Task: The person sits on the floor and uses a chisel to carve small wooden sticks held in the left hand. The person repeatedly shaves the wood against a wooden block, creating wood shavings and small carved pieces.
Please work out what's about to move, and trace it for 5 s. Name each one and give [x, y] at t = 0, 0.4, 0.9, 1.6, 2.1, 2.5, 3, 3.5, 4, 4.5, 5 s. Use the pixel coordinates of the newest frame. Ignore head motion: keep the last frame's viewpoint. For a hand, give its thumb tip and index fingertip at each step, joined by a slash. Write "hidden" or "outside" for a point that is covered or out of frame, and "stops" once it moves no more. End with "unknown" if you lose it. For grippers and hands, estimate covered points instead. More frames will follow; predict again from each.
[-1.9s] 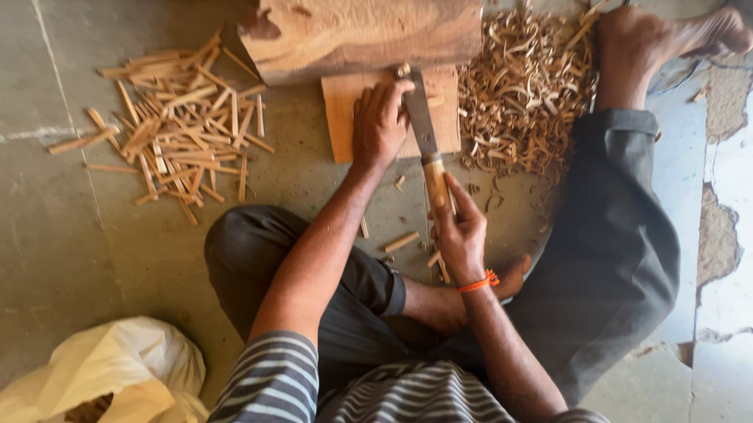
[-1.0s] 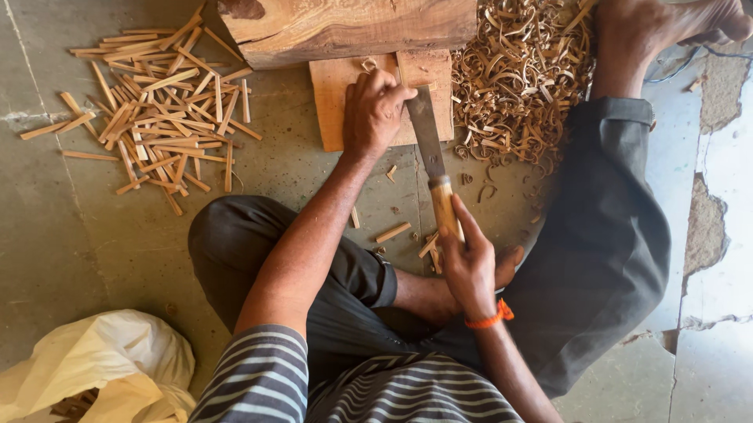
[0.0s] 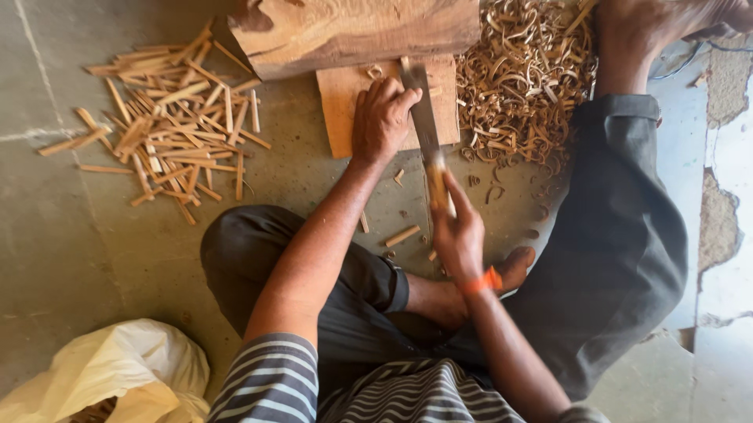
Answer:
wooden-handled chisel: [433, 159] [478, 160] [451, 189] [435, 163] [468, 171] [449, 192] [429, 150] [429, 150] [438, 175] [434, 157] [475, 158]
small wooden stick: [406, 68] [410, 80] [411, 81] [409, 82] [407, 83] [410, 81] hidden hidden hidden hidden [412, 85]
right hand: [436, 213]/[450, 181] [464, 223]/[483, 190] [459, 239]/[469, 210] [440, 210]/[450, 176] [465, 222]/[481, 192] [458, 245]/[468, 213] [435, 198]/[443, 166] [435, 209]/[446, 174] [440, 212]/[451, 177] [434, 206]/[447, 172] [475, 206]/[478, 178]

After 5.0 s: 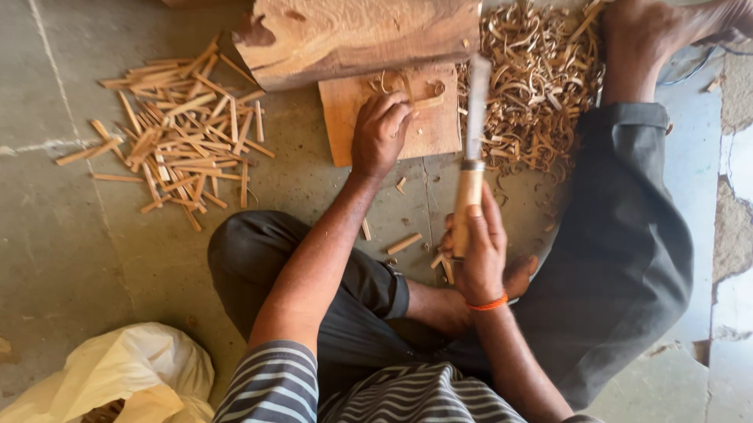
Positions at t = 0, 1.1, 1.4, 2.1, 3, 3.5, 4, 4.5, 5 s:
wooden-handled chisel: [472, 160] [427, 159] [436, 165] [440, 203] [428, 191] [444, 207] [446, 204] [444, 211] [447, 215]
small wooden stick: [408, 88] hidden hidden [337, 116] hidden hidden hidden hidden hidden
small wooden stick: [366, 229] [366, 229] [366, 229] [366, 229] [366, 229] [366, 229] [347, 209] [355, 213] [364, 219]
left hand: [413, 115]/[409, 110] [401, 113]/[411, 98] [409, 105]/[406, 98] [306, 138]/[302, 120] [383, 57]/[365, 45] [380, 153]/[376, 155] [342, 207]/[337, 184] [356, 208]/[353, 208] [362, 220]/[362, 221]
right hand: [472, 208]/[477, 180] [433, 201]/[443, 170] [450, 209]/[455, 179] [444, 244]/[448, 218] [430, 230]/[437, 204] [452, 242]/[454, 221] [457, 245]/[456, 222] [454, 247]/[455, 224] [454, 251]/[457, 229]

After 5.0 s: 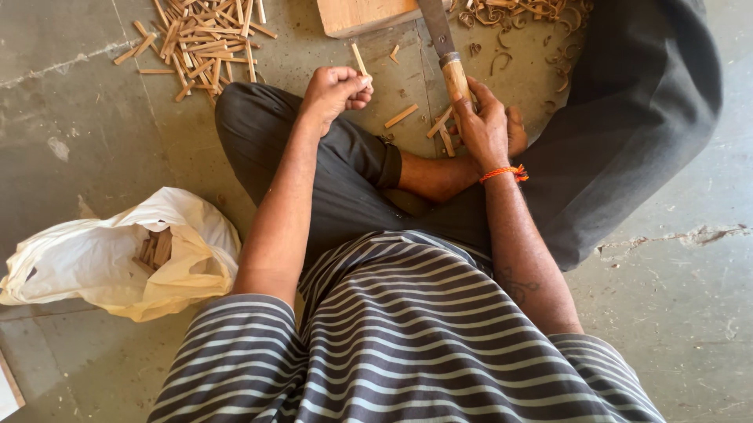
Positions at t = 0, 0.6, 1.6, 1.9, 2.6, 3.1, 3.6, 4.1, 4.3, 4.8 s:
wooden-handled chisel: [448, 58] [448, 56] [447, 56] [448, 54] [443, 32] [435, 28] [429, 14] outside [468, 19] [449, 29]
small wooden stick: [360, 63] [360, 56] outside outside outside stops
left hand: [366, 80]/[369, 84] [362, 67]/[372, 67] outside outside outside outside outside outside stops
right hand: [457, 94]/[465, 80] [458, 95]/[465, 77] [453, 96]/[461, 81] [456, 94]/[462, 79] [450, 81]/[465, 54] [436, 72]/[454, 45] [434, 51]/[447, 17] [462, 43]/[478, 19] [469, 66]/[487, 41] [458, 74]/[472, 50]

